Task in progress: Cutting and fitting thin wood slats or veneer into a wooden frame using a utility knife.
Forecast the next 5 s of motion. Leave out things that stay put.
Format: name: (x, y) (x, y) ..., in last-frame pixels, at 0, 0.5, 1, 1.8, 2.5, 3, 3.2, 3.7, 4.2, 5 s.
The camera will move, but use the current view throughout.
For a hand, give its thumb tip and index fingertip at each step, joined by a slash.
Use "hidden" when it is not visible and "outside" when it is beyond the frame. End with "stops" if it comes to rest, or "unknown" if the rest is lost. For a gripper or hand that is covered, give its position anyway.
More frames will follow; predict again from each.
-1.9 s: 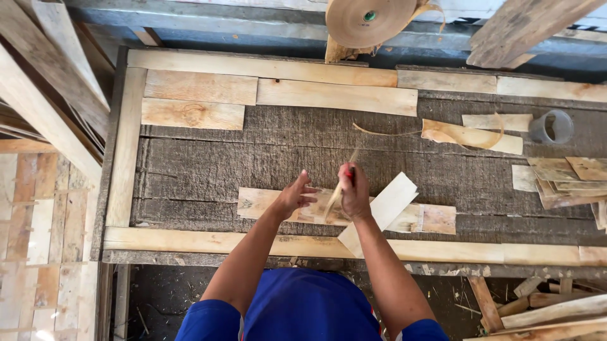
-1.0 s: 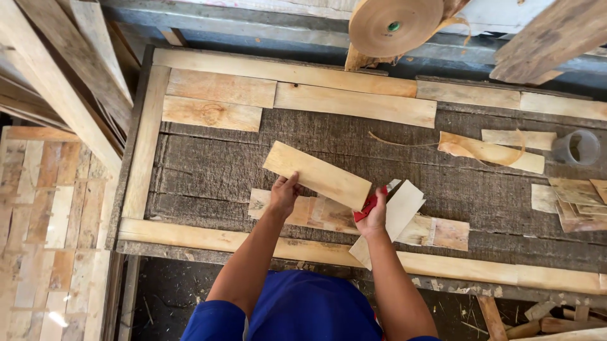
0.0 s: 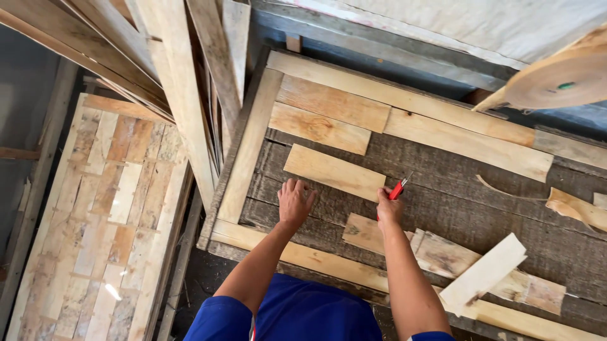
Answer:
red utility knife: (396, 191) (380, 179) (377, 177) (373, 175) (377, 177) stops
plain yellowish veneer slat: (335, 172) (318, 161) (315, 159) stops
left hand: (316, 192)/(306, 189) (298, 185)/(294, 159) stops
right hand: (380, 188)/(381, 187) (364, 178)/(366, 177) (360, 175)/(365, 174) (361, 177)/(362, 175) stops

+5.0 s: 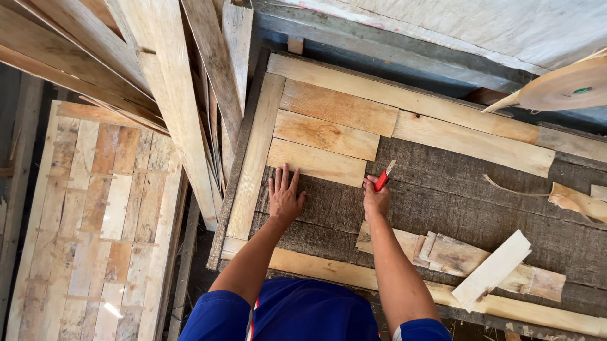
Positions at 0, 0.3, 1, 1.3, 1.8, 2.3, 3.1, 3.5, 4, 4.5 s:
red utility knife: (382, 180) (383, 182) (407, 224) (458, 250) (510, 277) (517, 265) (439, 221) (394, 204) (372, 199) (371, 200)
pale veneer slat with notched end: (492, 270) (492, 270) (492, 270) (492, 270) (492, 262) (499, 245) (380, 204) (338, 193) (314, 185) (313, 186)
left hand: (303, 192)/(296, 167) (302, 192)/(295, 167) (355, 212)/(345, 218) (410, 234)/(398, 235) (453, 254)/(447, 250) (456, 253)/(459, 245) (332, 204)/(329, 193) (304, 208)/(298, 192) (298, 211)/(298, 187) (297, 211)/(297, 187)
right hand: (368, 181)/(368, 176) (369, 184)/(368, 178) (396, 223)/(394, 220) (447, 246)/(447, 243) (493, 270)/(505, 280) (512, 254)/(502, 260) (425, 218)/(424, 217) (380, 203)/(382, 202) (358, 199)/(360, 199) (356, 201)/(359, 200)

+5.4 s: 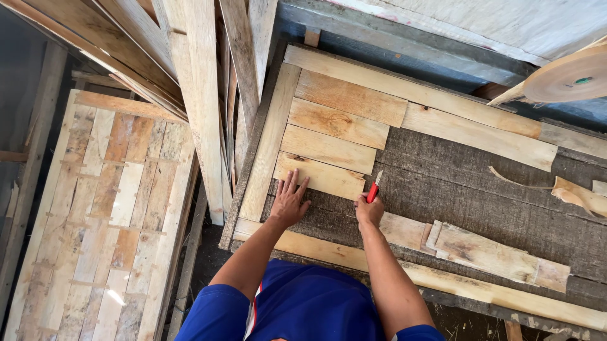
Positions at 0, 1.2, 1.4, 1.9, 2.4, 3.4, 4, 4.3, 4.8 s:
red utility knife: (373, 191) (374, 192) (373, 193) (372, 194) (373, 194) (373, 193) (372, 193) (368, 186) (343, 180)
left hand: (309, 200)/(306, 175) (310, 202)/(307, 174) (309, 202)/(307, 175) (309, 202)/(307, 175) (309, 202)/(307, 175) (309, 202)/(306, 175) (309, 203)/(307, 176) (309, 199)/(301, 180) (306, 186)/(297, 185)
right hand: (360, 195)/(362, 194) (361, 196)/(363, 194) (361, 197)/(362, 194) (360, 198)/(362, 195) (361, 197)/(362, 195) (361, 196)/(362, 194) (358, 195)/(360, 194) (363, 187)/(366, 184) (340, 195)/(349, 170)

